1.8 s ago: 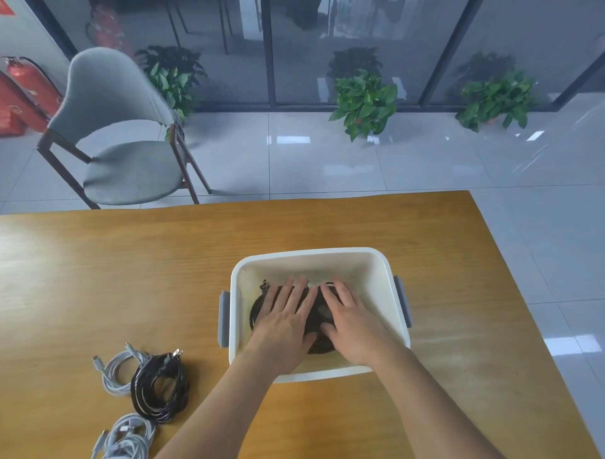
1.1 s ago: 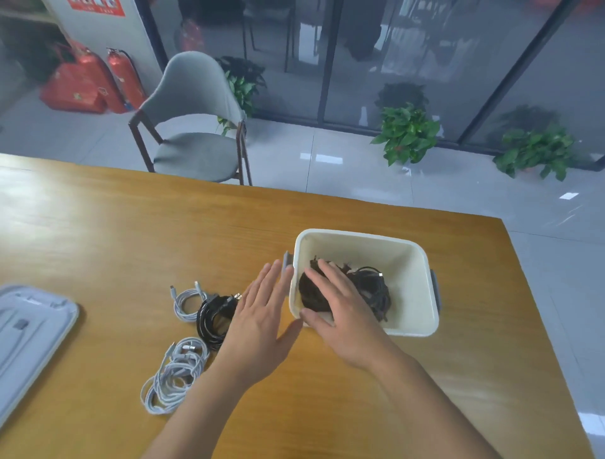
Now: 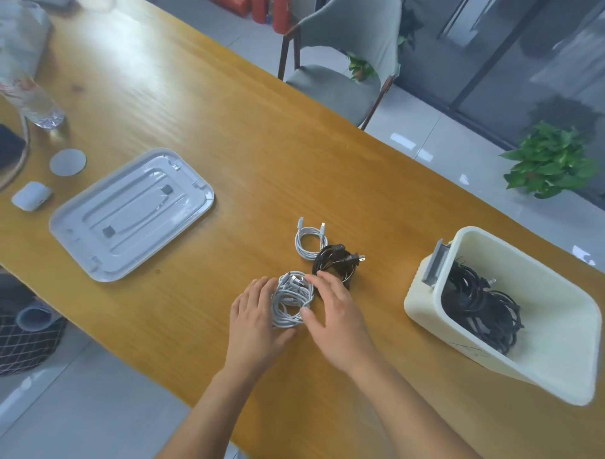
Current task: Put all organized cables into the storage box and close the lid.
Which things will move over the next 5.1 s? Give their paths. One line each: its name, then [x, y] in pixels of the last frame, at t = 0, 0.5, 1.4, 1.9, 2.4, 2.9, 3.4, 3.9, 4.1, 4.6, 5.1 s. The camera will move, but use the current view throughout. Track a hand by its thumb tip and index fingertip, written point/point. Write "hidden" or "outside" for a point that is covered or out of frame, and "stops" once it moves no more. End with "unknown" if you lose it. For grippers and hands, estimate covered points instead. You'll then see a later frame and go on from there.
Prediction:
coiled white cable: hidden [270, 308] [239, 301] [247, 298] [354, 270] [500, 294] [480, 290] [484, 290] [475, 290] stops
coiled white cable: [296, 289] [296, 291] [290, 297] [297, 297] [402, 288] [542, 327] [541, 323] [510, 305] [506, 306] [513, 306] [513, 306]
left hand: [299, 323]/[276, 284] [281, 328]/[255, 284] [255, 316]/[232, 280] [261, 315]/[243, 278] [361, 296]/[356, 248] [505, 317]/[509, 267] [483, 304]/[483, 261] [499, 303]/[470, 260] [479, 301]/[470, 262] [506, 309]/[502, 261] [441, 310]/[445, 261]
right hand: [304, 307]/[306, 274] [299, 308]/[301, 278] [278, 319]/[278, 277] [290, 321]/[291, 291] [387, 308]/[403, 275] [514, 339]/[548, 315] [518, 328]/[545, 307] [490, 307]/[515, 287] [480, 318]/[512, 289] [504, 315]/[536, 289] [470, 304]/[483, 268]

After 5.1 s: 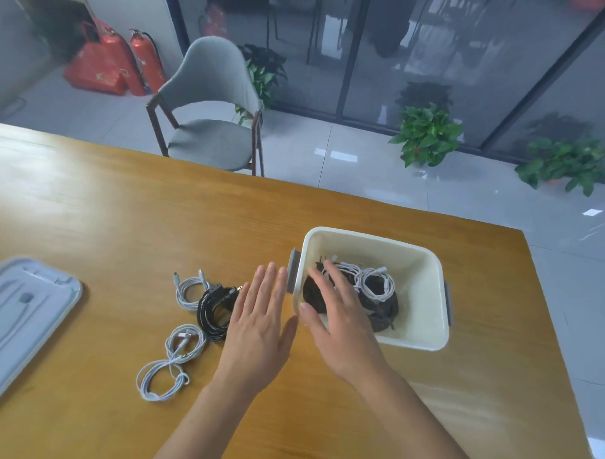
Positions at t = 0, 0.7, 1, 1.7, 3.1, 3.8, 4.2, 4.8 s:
coiled black cable: [217, 312] [217, 312] [217, 312] [221, 324] [367, 293] [384, 280] [379, 284] [381, 291]
loosely knotted white cable: [162, 380] [162, 380] [162, 380] [163, 387] [310, 283] [358, 273] [359, 276] [356, 283]
left hand: [294, 314]/[280, 270] [190, 374]/[155, 335] [191, 396]/[155, 348] [180, 401]/[161, 367] [311, 303]/[303, 263] [353, 297]/[348, 265] [357, 301]/[348, 252] [354, 312]/[346, 259]
right hand: [303, 301]/[308, 265] [205, 344]/[206, 286] [201, 338]/[201, 274] [215, 351]/[211, 291] [348, 317]/[378, 256] [366, 295]/[395, 249] [363, 302]/[389, 253] [360, 310]/[386, 262]

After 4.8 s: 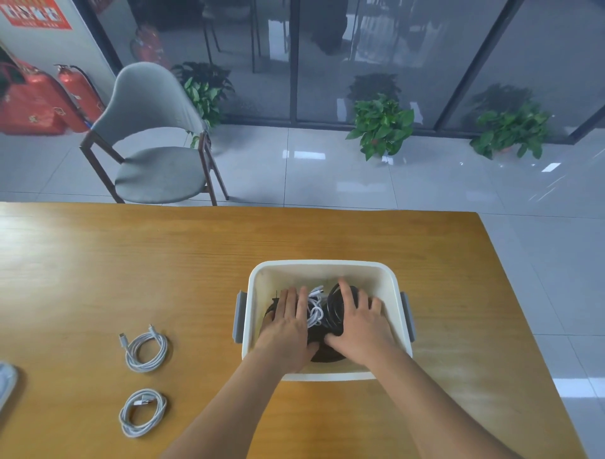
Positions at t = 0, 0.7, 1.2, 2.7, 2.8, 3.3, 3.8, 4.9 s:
cream storage box with grey latches: [325, 320] [293, 386] [290, 379] stops
coiled black cable: [344, 309] [314, 367] hidden hidden hidden hidden hidden hidden
coiled white cable with protruding plugs: [147, 351] [147, 351] [147, 351] [144, 351] [144, 351] [117, 361] [240, 350] [314, 359]
loosely knotted white cable: [314, 308] [278, 377] hidden hidden hidden hidden hidden hidden
small coiled white cable: [143, 413] [143, 413] [143, 413] [117, 422] [104, 425] [73, 418] [145, 390] [267, 368]
left hand: [319, 337]/[302, 283] [279, 392]/[266, 343] [159, 433]/[133, 402] [130, 438]/[98, 410] [119, 440]/[85, 416] [92, 431]/[47, 409] [162, 410]/[124, 368] [280, 382]/[256, 340]
right hand: [324, 334]/[344, 277] [292, 392]/[310, 326] [192, 385]/[197, 342] [135, 378]/[138, 324] [136, 377]/[140, 329] [113, 383]/[109, 336] [226, 376]/[231, 317] [298, 379]/[313, 322]

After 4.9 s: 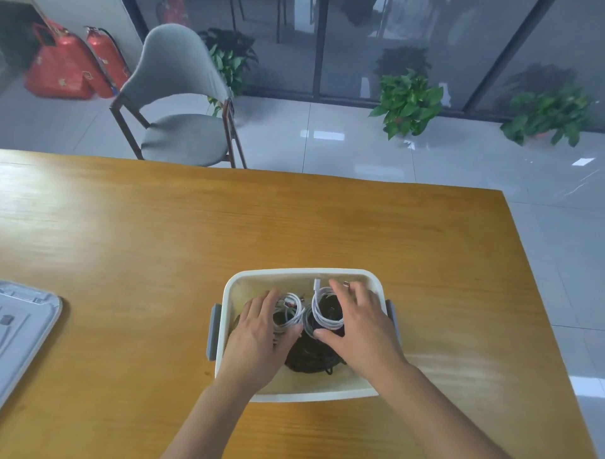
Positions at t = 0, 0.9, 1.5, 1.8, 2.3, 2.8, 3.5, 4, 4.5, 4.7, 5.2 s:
pale grey box lid: [21, 331] [21, 331] [21, 331] [21, 331] [21, 331] [21, 331] [21, 331] [52, 347] [65, 329] [57, 339] [96, 389]
left hand: [298, 323]/[276, 288] [305, 329]/[296, 287] [306, 337]/[294, 289] [283, 356]/[260, 303] [138, 395]/[73, 359] outside outside outside outside outside outside
right hand: [314, 324]/[331, 275] [302, 338]/[319, 291] [315, 348]/[327, 295] [294, 357]/[302, 296] [163, 386]/[150, 321] [21, 402]/outside [26, 384]/[6, 358] [70, 364]/[64, 365] [58, 337]/[53, 342] [64, 326]/[44, 335] [114, 329]/[131, 350]

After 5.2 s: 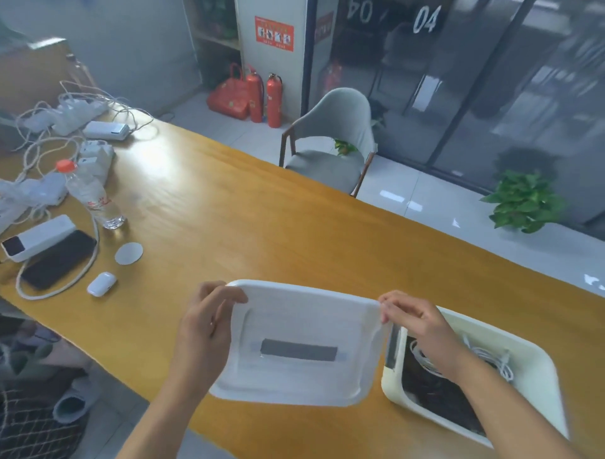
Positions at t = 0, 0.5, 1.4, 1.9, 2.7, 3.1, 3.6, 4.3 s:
cream storage box with grey latches: [475, 377] [475, 377] hidden hidden hidden hidden hidden [494, 311]
pale grey box lid: [299, 346] [402, 356] [467, 383] [459, 379] [458, 375] [461, 376] [471, 332] [487, 274]
left hand: [225, 304]/[247, 305] [355, 294]/[377, 289] [430, 334]/[436, 314] [427, 341]/[419, 308] [412, 364]/[414, 337] [451, 377]/[442, 340] [460, 324]/[453, 295] [483, 261]/[476, 240]
right hand: [382, 306]/[387, 326] [501, 344]/[499, 334] [553, 378]/[542, 348] [547, 383]/[561, 360] [549, 424]/[566, 394] [525, 413]/[533, 379] [528, 356]/[535, 334] [541, 288]/[542, 272]

